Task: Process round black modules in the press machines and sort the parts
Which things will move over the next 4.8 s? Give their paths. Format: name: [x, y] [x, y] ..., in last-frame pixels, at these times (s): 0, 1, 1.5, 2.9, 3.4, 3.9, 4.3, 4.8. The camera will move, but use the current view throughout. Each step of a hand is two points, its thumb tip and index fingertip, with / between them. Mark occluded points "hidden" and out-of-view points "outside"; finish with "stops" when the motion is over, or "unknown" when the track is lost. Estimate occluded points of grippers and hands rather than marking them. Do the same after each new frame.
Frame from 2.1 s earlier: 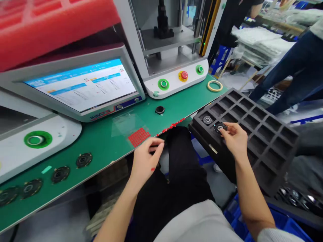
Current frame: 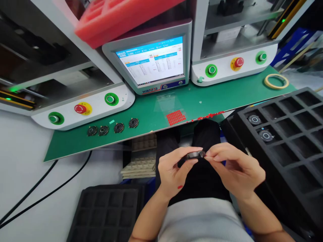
round black module: [195, 155] [189, 137] [268, 143] hidden hidden hidden hidden [279, 154]
round black module: hidden hidden hidden outside outside outside outside [163, 163]
left hand: [196, 158]/[201, 152] [192, 135]/[191, 131] [215, 149]/[214, 147] [154, 149]/[165, 165] outside outside outside [163, 165]/[162, 156]
right hand: [207, 159]/[213, 163] [202, 151]/[210, 144] [268, 147]/[268, 140] unknown

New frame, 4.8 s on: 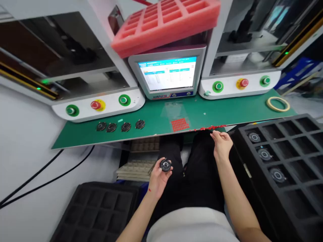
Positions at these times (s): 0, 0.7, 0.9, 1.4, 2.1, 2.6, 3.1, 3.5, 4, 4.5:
round black module: [166, 165] [173, 153] [167, 145] [154, 114] [159, 115] [168, 131] [186, 161] [190, 167] [173, 157] [170, 161]
left hand: [163, 168]/[163, 160] [175, 161]/[177, 152] [170, 153]/[171, 145] [167, 118]/[169, 115] [169, 119]/[170, 116] [178, 142]/[170, 125] [188, 172]/[182, 149] [191, 178]/[185, 156] [173, 158]/[181, 148] [174, 159]/[180, 159]
right hand: [213, 129]/[220, 135] [212, 126]/[220, 130] [216, 125]/[222, 129] [185, 119]/[184, 119] [185, 119]/[182, 117] [182, 133]/[188, 128] [187, 164]/[197, 158] [189, 172]/[200, 166] [199, 160]/[202, 157] [205, 159]/[210, 159]

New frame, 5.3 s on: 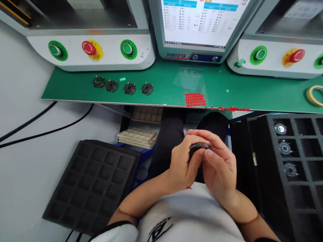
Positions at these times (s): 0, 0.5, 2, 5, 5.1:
round black module: [200, 147] [208, 149] [183, 112] [175, 95] [175, 95]
left hand: [204, 151]/[210, 146] [211, 154]/[217, 146] [182, 108]/[183, 103] [129, 169]/[127, 166] [117, 162]/[114, 159]
right hand: [204, 150]/[200, 133] [210, 148]/[202, 140] [197, 153]/[205, 157] unknown

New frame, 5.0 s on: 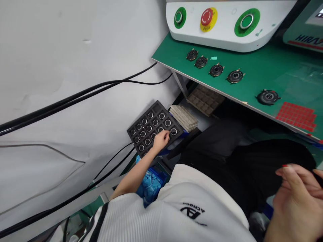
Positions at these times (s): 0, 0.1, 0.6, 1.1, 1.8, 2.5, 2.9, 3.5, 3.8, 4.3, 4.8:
round black module with silver rim: [156, 122] [157, 121] [161, 114] [212, 132] [290, 181] [290, 172] [283, 159] [292, 172] [295, 179] [320, 194] outside
left hand: [170, 136]/[170, 133] [166, 125]/[165, 122] [165, 113]/[163, 111] [209, 138]/[208, 120] [264, 187]/[304, 171] [267, 183]/[298, 159] [269, 150]/[274, 160] [291, 182]/[288, 177] [285, 178]/[294, 181] [300, 196]/[318, 192] [312, 199]/[322, 201]

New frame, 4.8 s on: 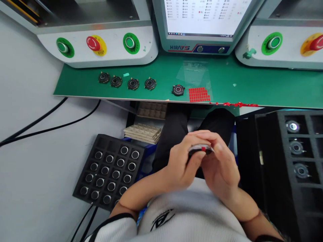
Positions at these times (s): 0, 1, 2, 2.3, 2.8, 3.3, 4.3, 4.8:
round black module: [178, 89] [178, 89] [178, 90] [179, 92] [178, 91] [179, 91] [187, 66] [188, 71]
round black module with silver rim: [201, 149] [198, 169] [213, 97] [212, 86] [221, 73] [247, 82] [216, 67] [209, 70]
left hand: [204, 152]/[211, 148] [199, 155]/[206, 167] [179, 94]/[178, 83] [180, 96]/[179, 87] [178, 95]/[178, 88] [181, 92]/[176, 89] [195, 64]/[191, 60] [196, 73]/[194, 65]

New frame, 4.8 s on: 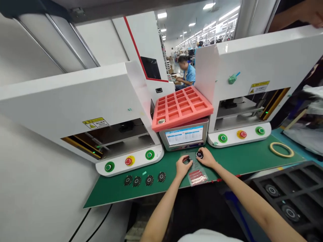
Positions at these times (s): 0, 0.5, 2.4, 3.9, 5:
left hand: [192, 161]/[190, 156] [193, 163]/[190, 158] [190, 162]/[189, 158] [190, 161]/[189, 158] [143, 145]/[140, 140]
right hand: [197, 155]/[198, 150] [197, 155]/[198, 151] [198, 154]/[198, 150] [198, 154]/[198, 150] [216, 153]/[216, 152]

